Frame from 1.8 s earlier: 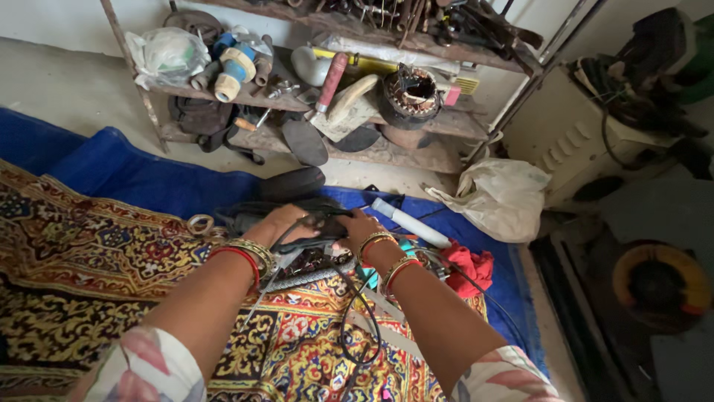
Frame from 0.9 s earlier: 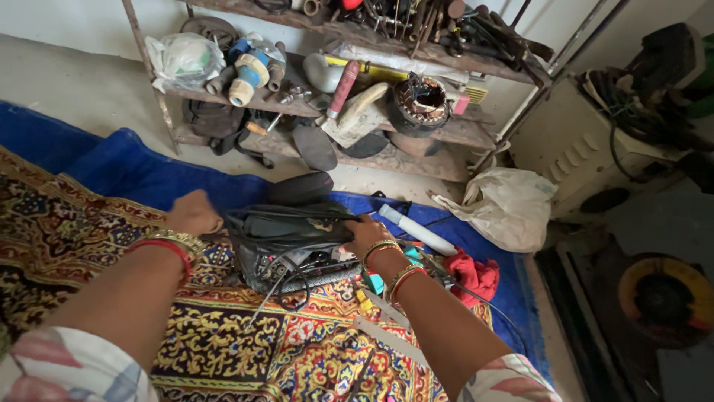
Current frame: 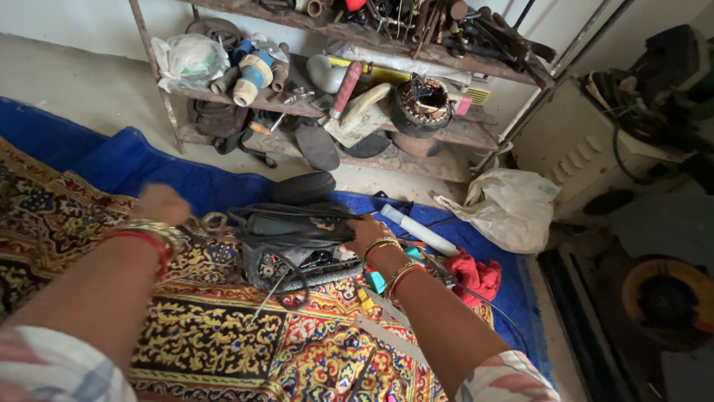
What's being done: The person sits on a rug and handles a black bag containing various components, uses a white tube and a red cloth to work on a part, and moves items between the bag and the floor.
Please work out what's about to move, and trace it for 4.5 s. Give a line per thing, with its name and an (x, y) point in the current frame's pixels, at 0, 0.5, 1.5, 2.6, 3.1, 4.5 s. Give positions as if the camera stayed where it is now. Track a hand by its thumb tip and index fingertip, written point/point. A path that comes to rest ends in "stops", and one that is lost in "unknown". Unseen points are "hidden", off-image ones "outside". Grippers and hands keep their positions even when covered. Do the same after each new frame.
black angle grinder with power cord: (296, 228) (294, 225) (294, 228) (297, 227) (298, 223) (315, 227)
left hand: (185, 211)/(171, 189) (153, 213)/(141, 209) (237, 162)/(238, 159) (207, 205)/(204, 210) (238, 192)/(237, 180) (311, 250)/(318, 206)
right hand: (342, 250)/(345, 221) (338, 249)/(344, 222) (337, 253)/(344, 224) (336, 257)/(352, 226) (337, 253)/(355, 222) (379, 268)/(378, 249)

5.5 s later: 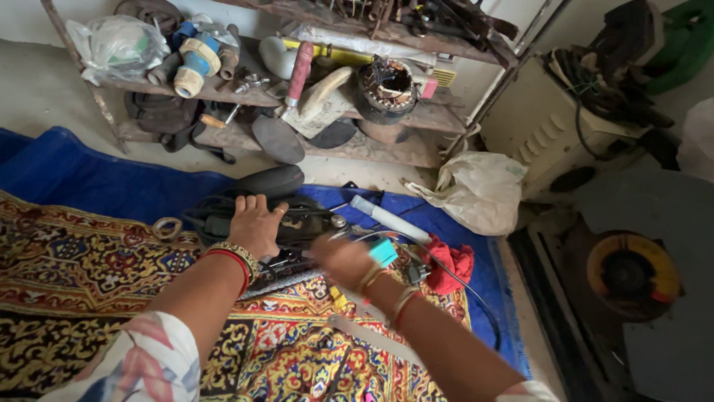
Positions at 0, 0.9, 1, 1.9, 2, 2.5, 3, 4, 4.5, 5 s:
black angle grinder with power cord: (281, 227) (276, 226) (276, 227) (287, 226) (287, 226) (282, 227) (283, 224) (277, 234) (277, 227) (260, 228)
left hand: (268, 251)/(283, 206) (247, 246)/(282, 207) (242, 242)/(280, 211) (278, 246)/(276, 203) (278, 249)/(275, 204) (277, 257)/(273, 204) (281, 261)/(273, 204) (282, 210)/(276, 214) (264, 196)/(259, 196) (246, 205)/(255, 187)
right hand: (326, 261)/(318, 252) (295, 249)/(288, 237) (297, 251)/(290, 244) (356, 218)/(363, 224) (370, 231)/(378, 245) (393, 226)/(407, 233) (395, 226)/(400, 224) (288, 199)/(302, 193) (327, 209)/(333, 202) (275, 222)/(254, 196)

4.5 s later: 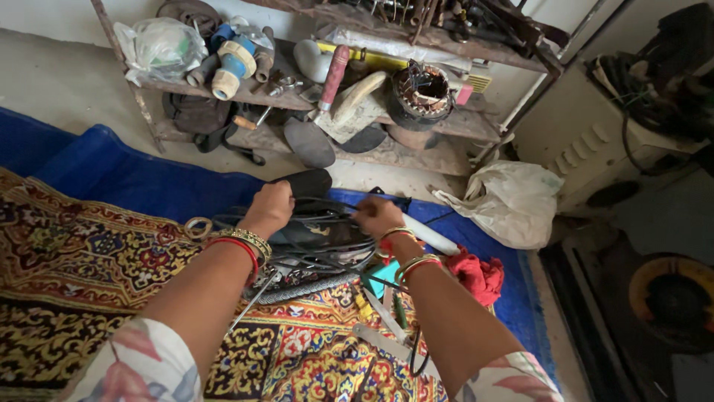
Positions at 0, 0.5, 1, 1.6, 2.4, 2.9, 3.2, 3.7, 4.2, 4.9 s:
black angle grinder with power cord: (303, 232) (287, 233) (277, 232) (282, 231) (298, 228) (302, 230) (301, 230) (297, 230) stops
left hand: (292, 200)/(287, 200) (274, 209)/(284, 191) (250, 191)/(256, 188) (213, 205)/(223, 198) (243, 196)/(226, 216) (264, 213)/(264, 212) (274, 205)/(263, 203) (241, 190)/(240, 187) (227, 195)/(235, 186) (212, 216)/(232, 201)
right hand: (355, 216)/(361, 208) (302, 228)/(283, 201) (289, 234)/(287, 213) (340, 228)/(326, 211) (383, 218)/(387, 219) (373, 211)/(382, 215) (373, 217)/(378, 215) (368, 213)/(382, 215) (374, 222)/(365, 216) (373, 222)/(366, 219)

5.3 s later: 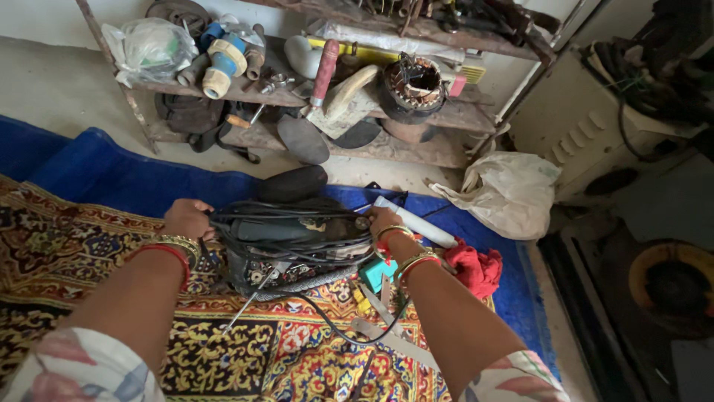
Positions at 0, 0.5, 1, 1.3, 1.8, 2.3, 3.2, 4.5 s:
left hand: (204, 219)/(213, 209) (233, 246)/(231, 243) (324, 241)/(324, 231) (344, 240)/(345, 223) (356, 244)/(359, 235) (342, 268)/(335, 222) (341, 259)/(353, 232) (315, 232)/(311, 209)
right hand: (371, 217)/(365, 214) (374, 226)/(369, 219) (343, 227)/(366, 230) (374, 297)/(379, 298) (407, 234)/(431, 233) (425, 192)/(433, 193) (377, 192)/(380, 184) (338, 227)/(361, 202)

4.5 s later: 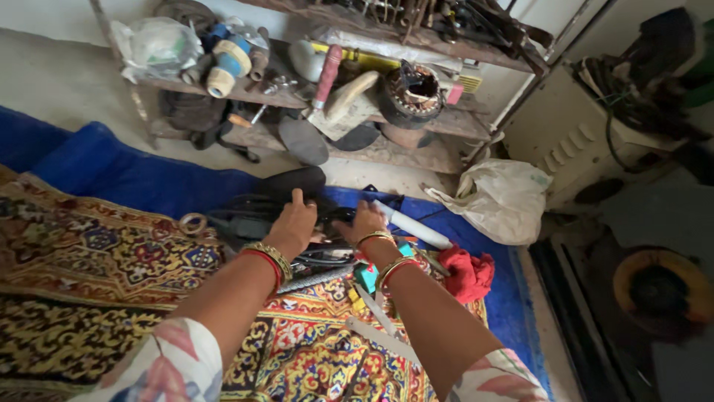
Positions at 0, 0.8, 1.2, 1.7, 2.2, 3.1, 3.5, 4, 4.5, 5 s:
black angle grinder with power cord: (279, 229) (297, 228) (297, 220) (339, 186) (417, 67) outside outside outside outside outside
left hand: (313, 231)/(309, 209) (304, 263)/(318, 208) (305, 248)/(320, 197) (344, 195)/(370, 154) (417, 86)/(472, 5) outside outside outside outside outside
right hand: (336, 226)/(359, 203) (345, 223)/(362, 219) (347, 214)/(367, 203) (400, 186)/(415, 176) (510, 77)/(534, 66) outside outside outside outside outside

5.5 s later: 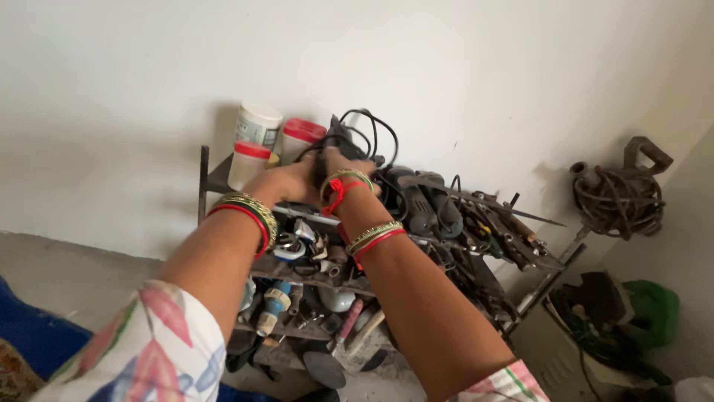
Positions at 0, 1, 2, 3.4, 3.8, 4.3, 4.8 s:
black angle grinder with power cord: (340, 156) (329, 148) (318, 148) hidden hidden hidden hidden
left hand: (327, 209)/(333, 169) (311, 191)/(313, 143) (418, 316)/(427, 290) outside outside outside outside
right hand: (331, 146)/(363, 168) (317, 165)/(329, 146) (443, 299)/(439, 290) outside outside outside outside

